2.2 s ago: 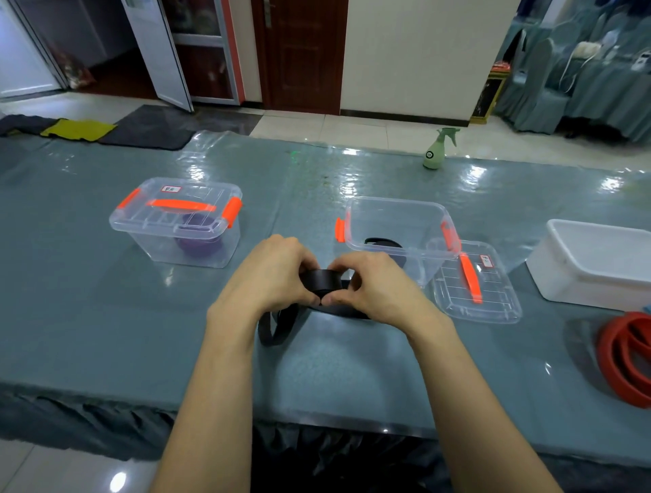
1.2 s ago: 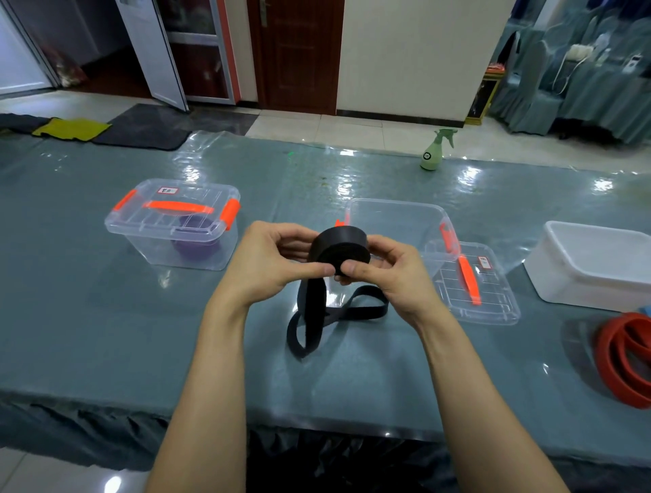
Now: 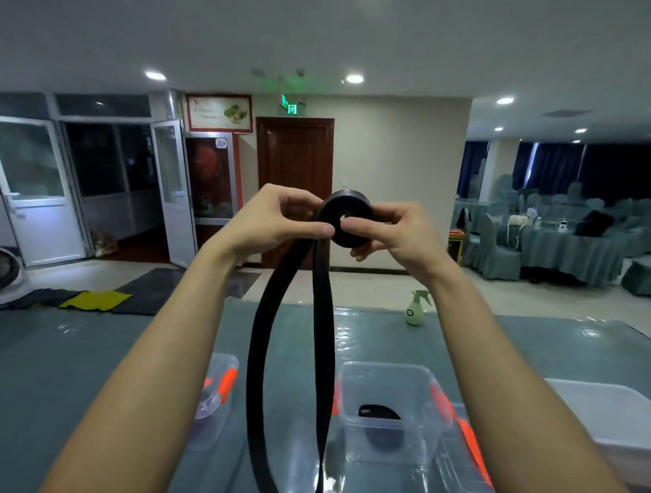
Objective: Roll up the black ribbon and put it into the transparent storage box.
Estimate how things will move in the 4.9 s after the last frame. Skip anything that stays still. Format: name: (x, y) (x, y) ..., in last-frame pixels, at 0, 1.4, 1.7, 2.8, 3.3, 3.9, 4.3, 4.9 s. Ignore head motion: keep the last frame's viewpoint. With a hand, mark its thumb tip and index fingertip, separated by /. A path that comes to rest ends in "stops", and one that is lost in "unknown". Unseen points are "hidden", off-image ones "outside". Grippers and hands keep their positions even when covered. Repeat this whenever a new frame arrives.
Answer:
black ribbon: (345, 218) (324, 288) (323, 291) (313, 336) (316, 344) (317, 358) (319, 362) (331, 371)
left hand: (330, 231)/(332, 213) (310, 298)/(313, 276) (315, 297)/(315, 276) (306, 350)/(308, 331) (308, 360)/(309, 340) (305, 370)/(304, 351) (309, 377)/(309, 357) (305, 392)/(313, 353)
right hand: (347, 222)/(347, 215) (329, 284)/(332, 279) (331, 288)/(332, 284) (308, 352)/(317, 333) (312, 365)/(319, 339) (310, 376)/(319, 357) (316, 380)/(323, 358) (328, 385)/(336, 371)

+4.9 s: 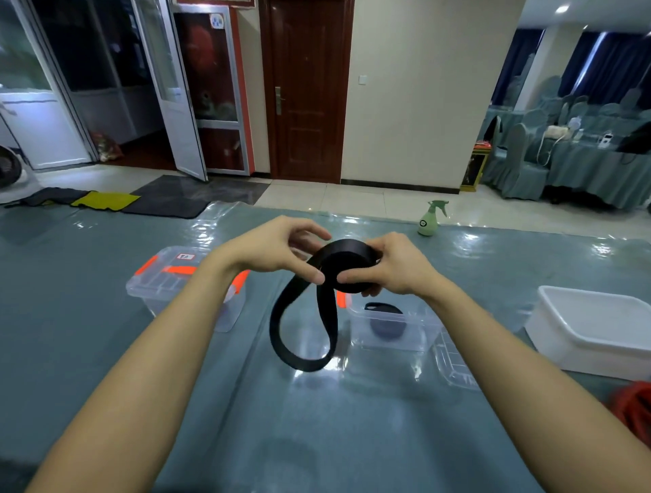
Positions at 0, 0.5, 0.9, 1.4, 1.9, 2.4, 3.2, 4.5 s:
black ribbon: (344, 265) (345, 313) (368, 322) (340, 315) (347, 252) (341, 286) (361, 289) (394, 287)
left hand: (317, 283)/(326, 247) (295, 384)/(295, 381) (226, 334)/(247, 345) (315, 328)/(317, 308) (337, 271)/(340, 248) (332, 296)/(332, 277) (353, 293)/(356, 278) (384, 299)/(385, 281)
right hand: (341, 277)/(349, 266) (338, 321)/(345, 314) (361, 333)/(372, 325) (336, 333)/(350, 319) (343, 270)/(349, 251) (340, 303)/(346, 282) (361, 304)/(362, 278) (397, 299)/(391, 284)

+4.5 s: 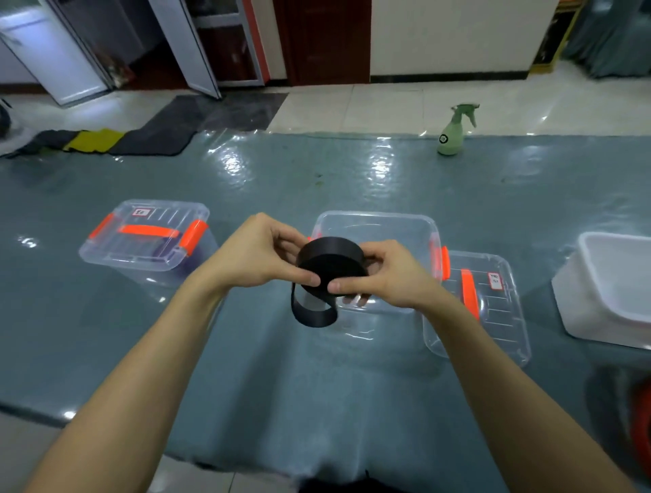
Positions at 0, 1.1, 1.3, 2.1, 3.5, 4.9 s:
black ribbon: (331, 266) (252, 294) (254, 278) (331, 225) (335, 241) (364, 270)
left hand: (314, 284)/(318, 259) (237, 302)/(243, 275) (235, 273)/(235, 242) (313, 229)/(316, 195) (321, 242)/(325, 212) (352, 267)/(354, 261)
right hand: (330, 286)/(330, 261) (239, 310)/(258, 298) (248, 292)/(264, 278) (326, 228)/(324, 234) (313, 266)/(353, 228) (360, 288)/(385, 260)

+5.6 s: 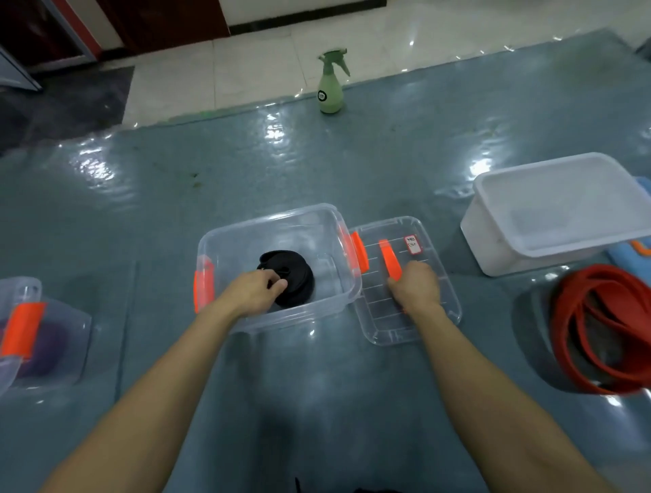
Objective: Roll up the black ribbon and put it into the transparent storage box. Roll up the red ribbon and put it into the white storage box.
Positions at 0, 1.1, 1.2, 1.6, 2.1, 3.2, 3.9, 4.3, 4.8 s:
clear lid with orange handle: (400, 278) (267, 243) (266, 247) (279, 262) stops
red ribbon: (602, 328) (602, 328) (602, 328) (602, 328) (602, 328) (602, 328) (624, 332) (621, 328) (623, 327)
left hand: (281, 280)/(278, 284) (193, 259)/(185, 253) (192, 268)/(182, 264) (207, 292)/(207, 281) (215, 292)/(196, 286) (271, 318)/(231, 283) (501, 367)/(481, 326) (613, 384)/(585, 344) (600, 380)/(592, 365)
right hand: (393, 284)/(403, 286) (338, 224)/(341, 233) (338, 228)/(339, 233) (344, 248)/(348, 235) (341, 255)/(356, 245) (369, 320)/(370, 299) (609, 333)/outside (611, 333)/(650, 324) (618, 332)/(619, 333)

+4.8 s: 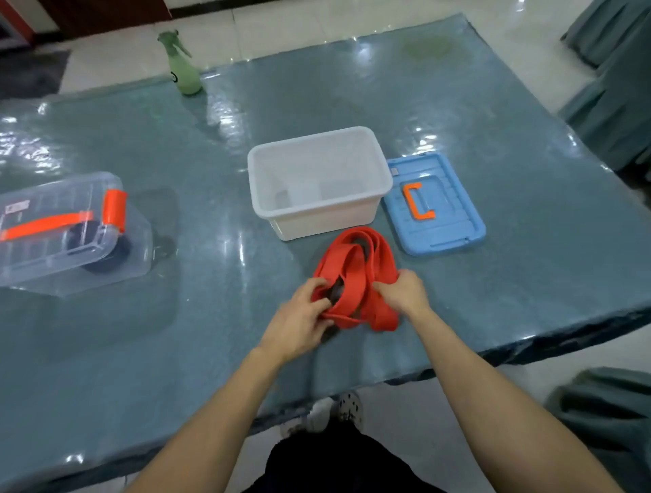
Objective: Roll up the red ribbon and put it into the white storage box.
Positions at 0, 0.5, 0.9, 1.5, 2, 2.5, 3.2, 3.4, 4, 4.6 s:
red ribbon: (356, 278) (204, 309) (209, 305) (217, 285) (230, 282) outside outside (171, 122) (276, 271) (351, 234)
left hand: (330, 323)/(329, 312) (143, 357)/(159, 325) (254, 354)/(239, 308) (189, 312)/(162, 288) (261, 184)/(238, 160) unknown
right hand: (374, 286)/(383, 288) (315, 286)/(316, 277) (341, 307)/(351, 289) (339, 271)/(346, 268) (264, 34)/(233, 26) unknown

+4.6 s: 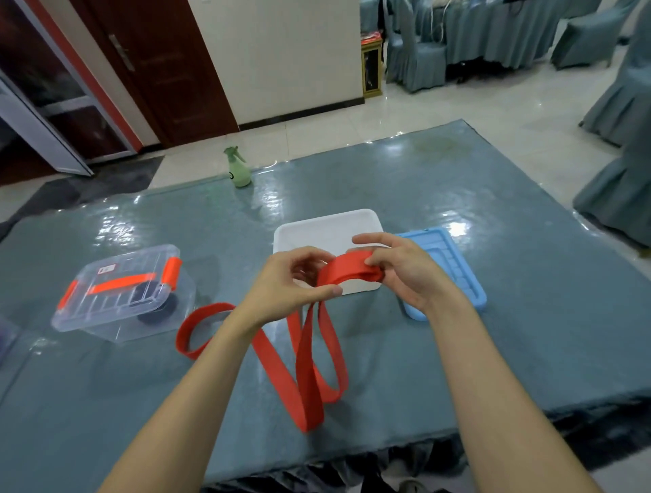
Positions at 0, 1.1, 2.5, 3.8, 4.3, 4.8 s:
red ribbon: (331, 290) (324, 290) (311, 277) (317, 237) (301, 269) (315, 224)
left hand: (339, 291)/(334, 262) (326, 296)/(334, 272) (307, 292)/(310, 251) (311, 260)/(307, 230) (297, 285)/(300, 255) (309, 248)/(304, 214)
right hand: (368, 266)/(353, 246) (351, 284)/(343, 282) (319, 293)/(325, 262) (324, 253)/(320, 233) (302, 289)/(309, 262) (316, 251)/(320, 223)

